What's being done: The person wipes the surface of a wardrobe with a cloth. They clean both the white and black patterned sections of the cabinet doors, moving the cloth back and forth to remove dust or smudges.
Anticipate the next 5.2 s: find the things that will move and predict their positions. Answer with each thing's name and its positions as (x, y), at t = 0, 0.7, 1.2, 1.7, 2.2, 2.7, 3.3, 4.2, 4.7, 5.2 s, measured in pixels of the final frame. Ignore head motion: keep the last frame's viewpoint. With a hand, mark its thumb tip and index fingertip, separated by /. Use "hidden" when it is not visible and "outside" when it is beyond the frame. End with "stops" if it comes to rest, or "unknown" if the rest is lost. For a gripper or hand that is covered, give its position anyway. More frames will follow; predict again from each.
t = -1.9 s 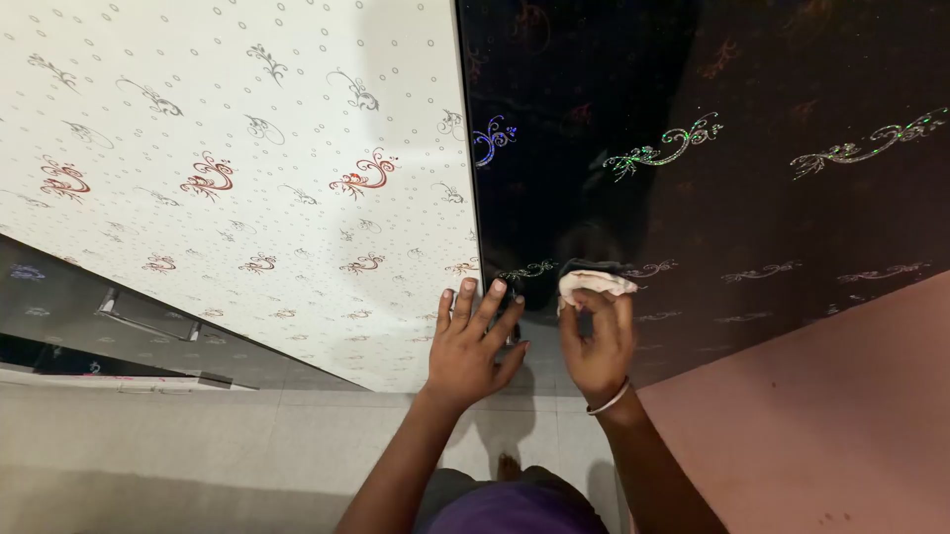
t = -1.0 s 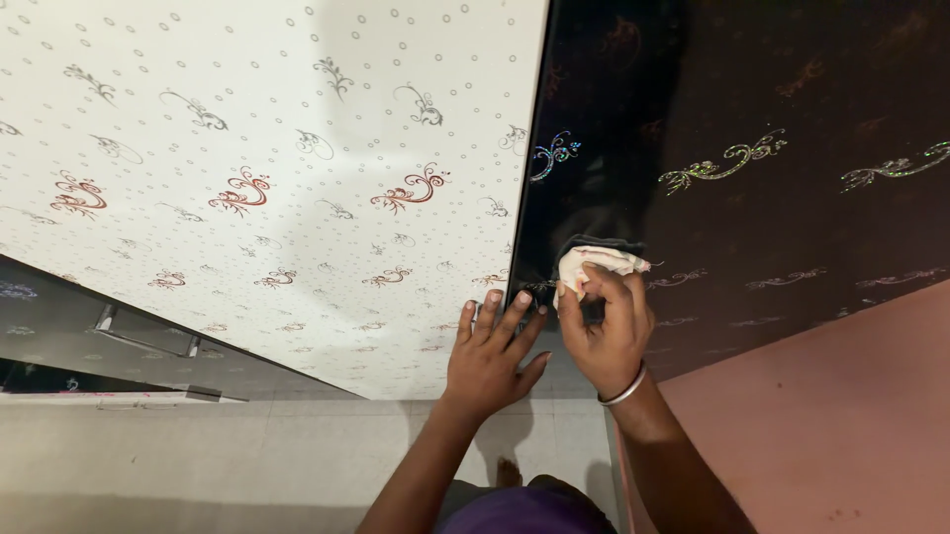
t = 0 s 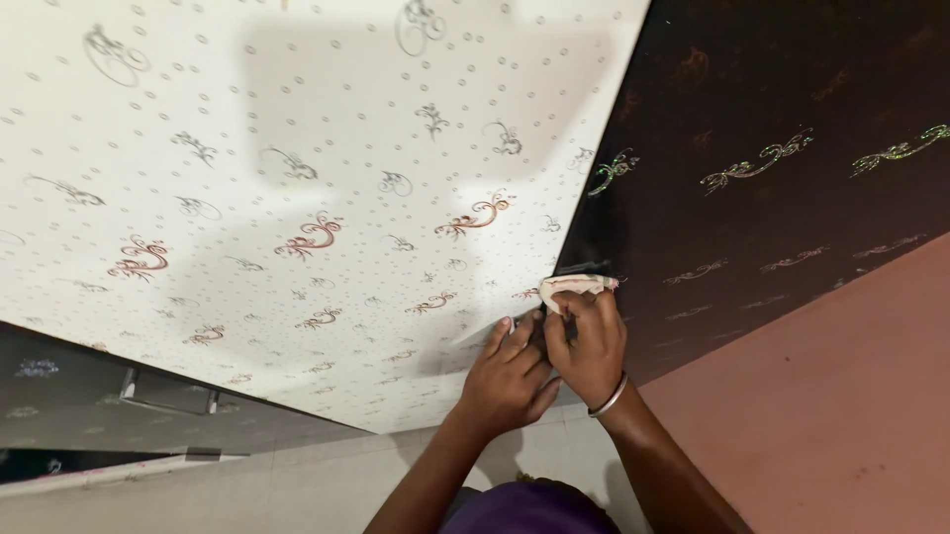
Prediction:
off-white cleaning cloth: (576, 286) (628, 229) (641, 203) (572, 269) (573, 253) (540, 246) (568, 261) (609, 276) (678, 219) (634, 193)
left hand: (555, 377)/(553, 351) (486, 329)/(479, 309) (472, 322)/(466, 302) (470, 325)/(468, 306) (469, 325)/(468, 305) (469, 326)/(468, 306) (465, 321)/(466, 310) (466, 315)/(456, 319) (465, 314)/(453, 316) (460, 323)/(453, 321)
right hand: (554, 309)/(561, 294) (612, 263)/(612, 245) (621, 245)/(623, 224) (556, 297)/(559, 280) (554, 286)/(559, 270) (523, 279)/(523, 262) (562, 290)/(559, 277) (587, 297)/(600, 289) (650, 238)/(667, 232) (591, 221)/(611, 210)

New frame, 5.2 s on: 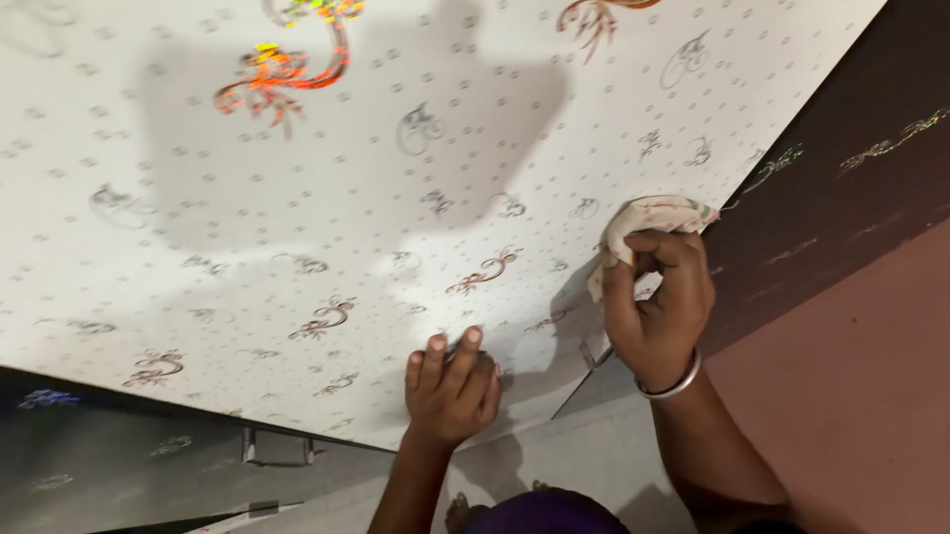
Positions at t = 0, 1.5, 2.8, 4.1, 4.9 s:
off-white cleaning cloth: (653, 221) (635, 246) (778, 234) (612, 298) (673, 222)
left hand: (491, 362)/(483, 360) (512, 337)/(502, 335) stops
right hand: (614, 252)/(634, 241) (616, 270)/(625, 262) (744, 255)/(764, 251) (594, 324)/(606, 312) (647, 253)/(657, 242)

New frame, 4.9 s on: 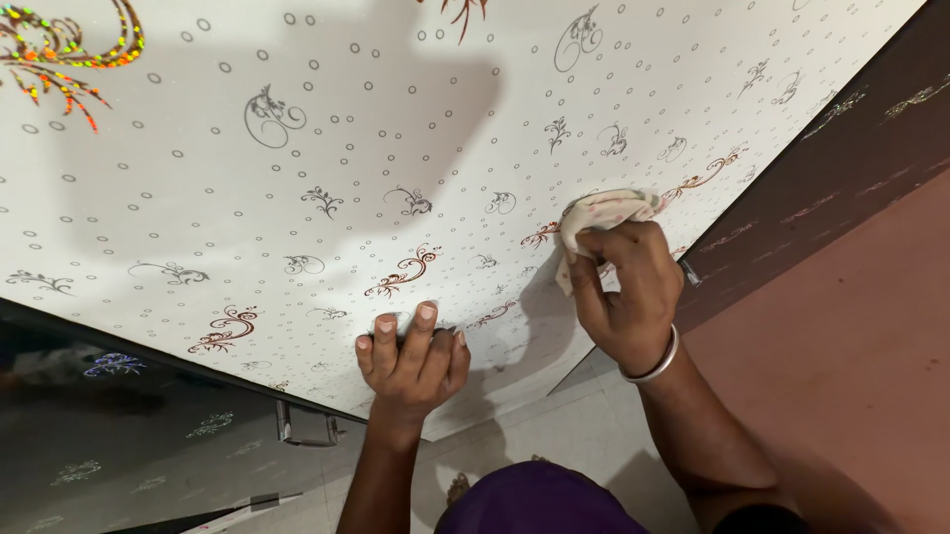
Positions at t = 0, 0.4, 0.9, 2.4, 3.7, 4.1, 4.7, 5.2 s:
off-white cleaning cloth: (604, 214) (554, 250) (542, 281) (544, 244) (611, 297) (591, 316) (594, 291) (655, 259)
right hand: (580, 246)/(587, 236) (557, 283)/(548, 270) (546, 303)/(541, 296) (522, 279)/(524, 261) (595, 313)/(607, 308) (579, 330)/(586, 318) (581, 310)/(581, 303) (633, 276)/(640, 274)

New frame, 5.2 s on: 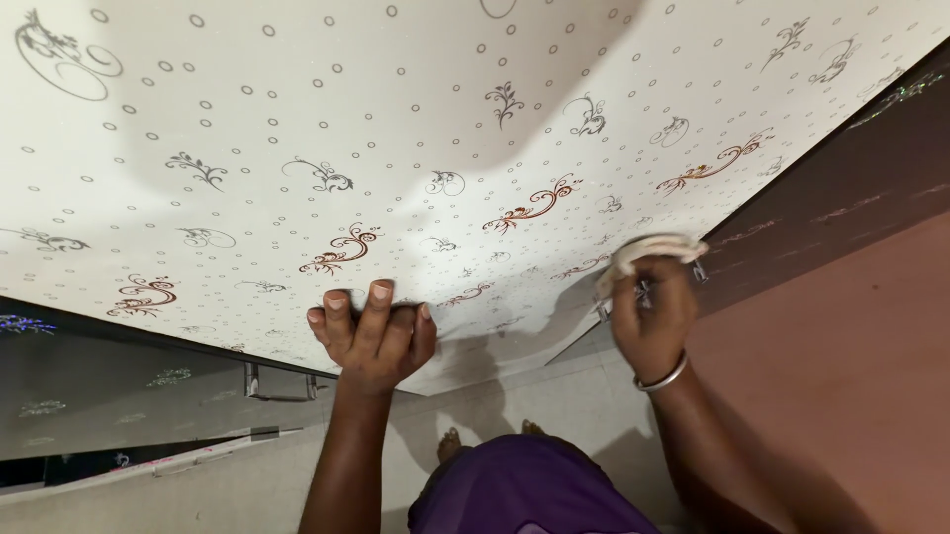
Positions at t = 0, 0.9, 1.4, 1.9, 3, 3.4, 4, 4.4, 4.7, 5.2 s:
off-white cleaning cloth: (653, 252) (657, 254) (667, 234) (610, 242) (509, 301) (555, 286) (426, 317) (371, 333) (323, 353) (357, 362)
left hand: (418, 305)/(408, 308) (420, 304)/(411, 319) (430, 306)/(415, 317) (433, 311)/(418, 311) (419, 324)/(411, 323) (361, 390)/(358, 391) (283, 380)/(282, 391) (293, 387)/(287, 393) (299, 394)/(285, 402) (302, 399)/(288, 410)
right hand: (627, 268)/(634, 268) (634, 272)/(643, 259) (641, 264)/(648, 252) (586, 268)/(594, 258) (511, 321)/(508, 314) (532, 305)/(547, 297) (414, 343)/(408, 330) (361, 357)/(354, 349) (325, 384)/(310, 368) (360, 384)/(350, 372)

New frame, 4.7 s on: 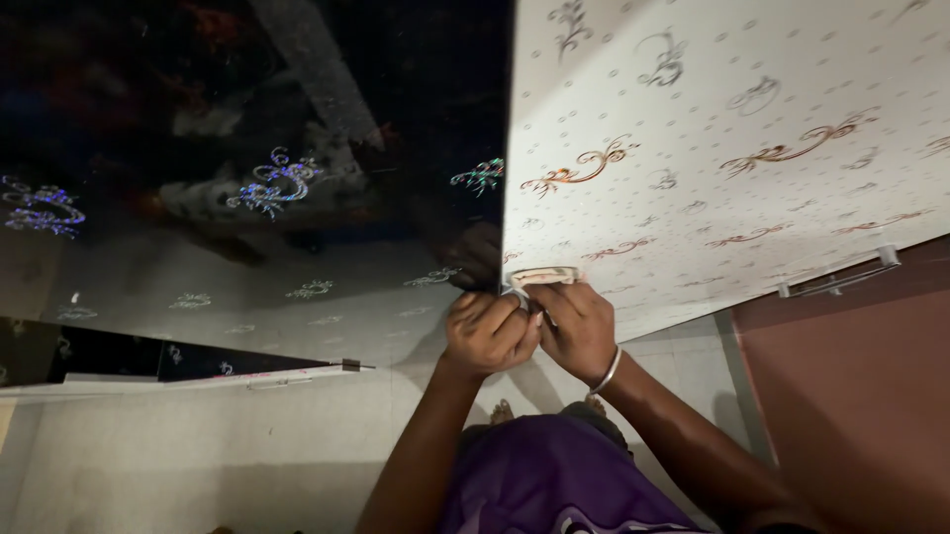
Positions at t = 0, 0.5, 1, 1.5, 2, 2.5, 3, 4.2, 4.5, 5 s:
off-white cleaning cloth: (542, 277) (548, 296) (716, 277) (635, 282) (676, 272) (793, 261) (873, 253) (733, 323) (911, 262) (927, 249)
left hand: (536, 311)/(517, 318) (539, 317)/(520, 325) (533, 314)/(518, 328) (536, 314)/(519, 328) (534, 301)/(524, 321) (574, 306)/(566, 323) (642, 330)/(631, 335) (738, 333)/(734, 329) (734, 327)/(726, 319) (739, 329)/(730, 317)
right hand: (537, 309)/(532, 290) (546, 318)/(543, 304) (694, 289)/(703, 284) (616, 298)/(627, 293) (660, 287)/(664, 281) (784, 271)/(792, 274) (854, 265)/(869, 263) (730, 339)/(729, 312) (930, 286)/outside (907, 256)/(929, 255)

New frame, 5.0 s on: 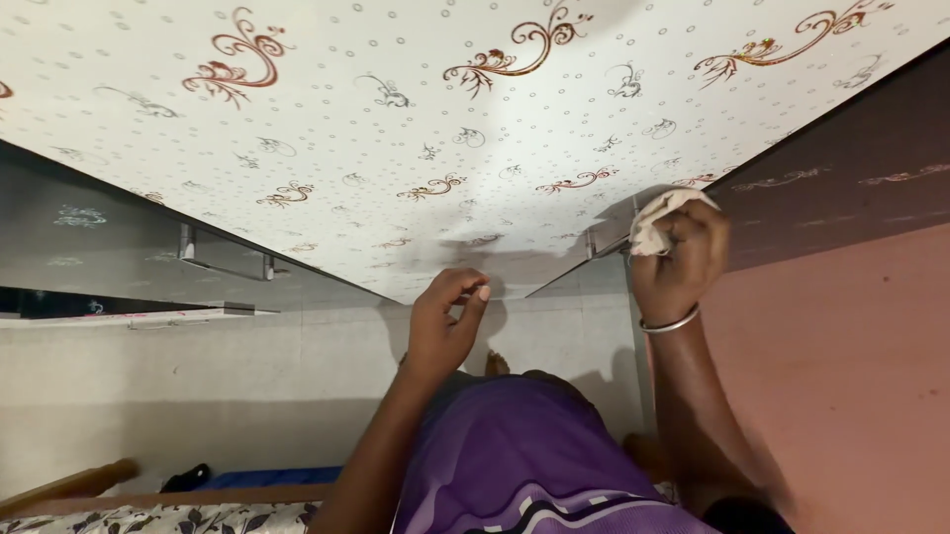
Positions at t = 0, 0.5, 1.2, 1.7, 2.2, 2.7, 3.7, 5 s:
off-white cleaning cloth: (665, 215) (624, 249) (640, 243) (640, 252) (599, 258) (657, 254) (601, 263) (529, 272)
left hand: (485, 289)/(486, 276) (516, 305)/(515, 292) (534, 322)/(531, 308) (534, 328)/(532, 315) (535, 335)/(531, 319) (524, 338)/(520, 322) (525, 343)/(520, 324) (440, 326)/(425, 298)
right hand: (648, 221)/(667, 221) (622, 273)/(622, 249) (625, 263)/(629, 243) (632, 264)/(638, 254) (593, 271)/(585, 261) (645, 275)/(657, 253) (597, 274)/(602, 258) (534, 282)/(528, 267)

